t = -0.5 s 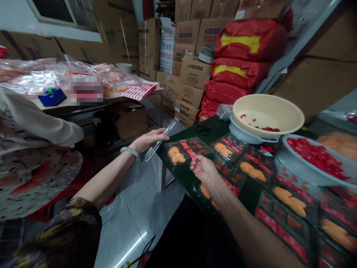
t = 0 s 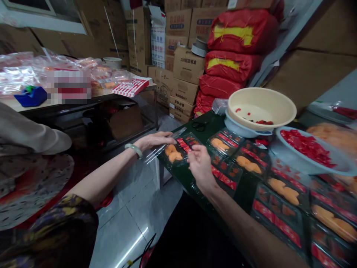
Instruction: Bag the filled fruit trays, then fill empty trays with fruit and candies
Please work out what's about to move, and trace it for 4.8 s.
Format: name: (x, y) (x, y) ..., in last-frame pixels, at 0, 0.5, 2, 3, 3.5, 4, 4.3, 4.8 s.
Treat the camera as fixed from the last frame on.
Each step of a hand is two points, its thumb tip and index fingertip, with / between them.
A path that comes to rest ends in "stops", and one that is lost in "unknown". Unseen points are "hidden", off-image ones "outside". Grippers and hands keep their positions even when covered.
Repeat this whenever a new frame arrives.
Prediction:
clear plastic tray lid: (181, 147) (188, 150) (193, 150) stops
black tray of orange fruit and red candies: (286, 184) (286, 184) (286, 184) (286, 184) (286, 184) (295, 185) (302, 183) (285, 174)
right hand: (187, 153)/(189, 150) (175, 166)/(182, 147) outside unknown

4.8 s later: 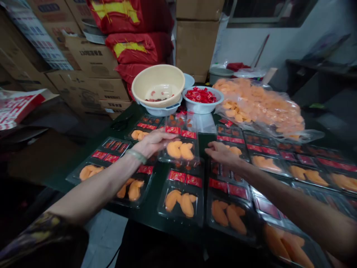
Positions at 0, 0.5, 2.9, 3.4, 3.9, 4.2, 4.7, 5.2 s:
black tray of orange fruit and red candies: (181, 139) hidden (138, 162) stops
black tray of orange fruit and red candies: (163, 125) (163, 125) (163, 125) (163, 125) (166, 129) (212, 120) (272, 148) (249, 159)
right hand: (206, 148)/(206, 145) (190, 157)/(191, 144) (190, 137)/(188, 138) (175, 128)/(177, 130) (170, 123)/(170, 125) (219, 116)/(220, 115) (284, 152)/(289, 147) (256, 157)/(257, 154)

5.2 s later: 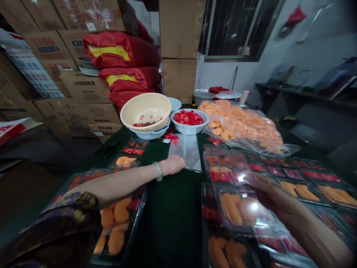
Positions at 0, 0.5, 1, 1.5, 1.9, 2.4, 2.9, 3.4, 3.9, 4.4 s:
black tray of orange fruit and red candies: (234, 188) (230, 211) (201, 214) (192, 197) (200, 206) (195, 195) (191, 183) (195, 182) (190, 198) (180, 264)
clear plastic bag: (186, 147) (184, 153) (183, 155) (183, 154) (182, 154) (183, 154) (184, 153) (184, 154) (184, 159) (178, 218)
right hand: (243, 181)/(244, 178) (231, 198)/(232, 193) (203, 199)/(203, 194) (194, 184)/(197, 181) (200, 188)/(202, 184) (196, 182)/(195, 176) (196, 174)/(203, 161) (199, 171)/(199, 159) (201, 187)/(202, 170) (197, 254)/(206, 216)

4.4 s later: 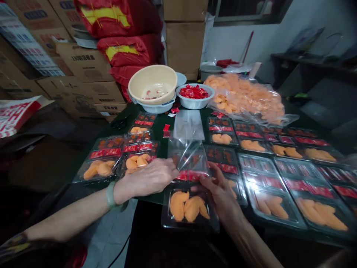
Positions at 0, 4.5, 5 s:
black tray of orange fruit and red candies: (139, 151) (176, 138) (230, 156)
black tray of orange fruit and red candies: (189, 186) (295, 173) (295, 173)
clear plastic bag: (188, 155) (294, 169) (294, 169)
left hand: (172, 176)/(170, 182) (146, 128)/(148, 127) (185, 138)/(184, 141)
right hand: (201, 175)/(207, 163) (180, 125)/(184, 122) (234, 141)/(237, 140)

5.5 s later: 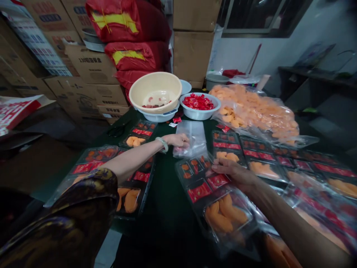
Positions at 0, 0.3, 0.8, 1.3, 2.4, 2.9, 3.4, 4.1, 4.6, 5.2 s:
black tray of orange fruit and red candies: (212, 195) (198, 192) (205, 187) (203, 203) (212, 223) outside outside outside (162, 264) (166, 254)
clear plastic bag: (190, 140) (191, 139) (189, 142) (191, 143) (199, 182) (198, 253) outside (146, 251) (139, 266) (157, 252)
left hand: (189, 147)/(184, 150) (190, 151)/(187, 151) (193, 146)/(182, 150) (195, 158)/(187, 157) (203, 171)/(205, 177) (173, 189)/(170, 198) (149, 251)/(155, 260) (133, 267)/outside (128, 252)/(130, 264) (146, 236)/(138, 239)
right hand: (211, 167)/(217, 167) (194, 167)/(201, 164) (204, 164)/(209, 164) (199, 175)/(203, 170) (213, 193)/(207, 172) (216, 241)/(216, 207) (208, 261)/(216, 254) outside/(208, 251) outside outside

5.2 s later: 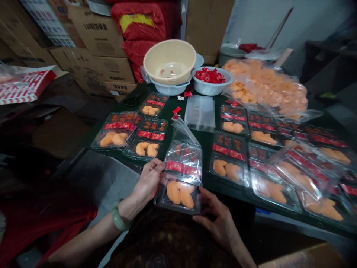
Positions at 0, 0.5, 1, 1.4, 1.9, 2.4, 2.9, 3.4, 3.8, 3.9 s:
black tray of orange fruit and red candies: (182, 177) (182, 179) (178, 184) (180, 184) (182, 184) (181, 180) (181, 145) (181, 138) stops
clear plastic bag: (184, 155) (185, 154) (181, 154) (184, 152) (186, 158) (181, 179) (181, 143) (181, 136) stops
left hand: (168, 165)/(163, 167) (175, 163)/(162, 167) (166, 171)/(154, 170) (170, 174)/(162, 163) (163, 163)/(167, 167) (166, 188)/(165, 192) (177, 175)/(177, 164) (180, 165)/(178, 179) (163, 166)/(160, 172) (160, 150)/(158, 155)
right hand: (195, 216)/(198, 189) (197, 224)/(198, 193) (200, 139)/(201, 142) (194, 132)/(199, 137) (195, 170)/(195, 173) (197, 207)/(192, 200) (189, 171)/(191, 177) (179, 154)/(177, 160) (180, 155)/(181, 162) (180, 155)/(181, 162)

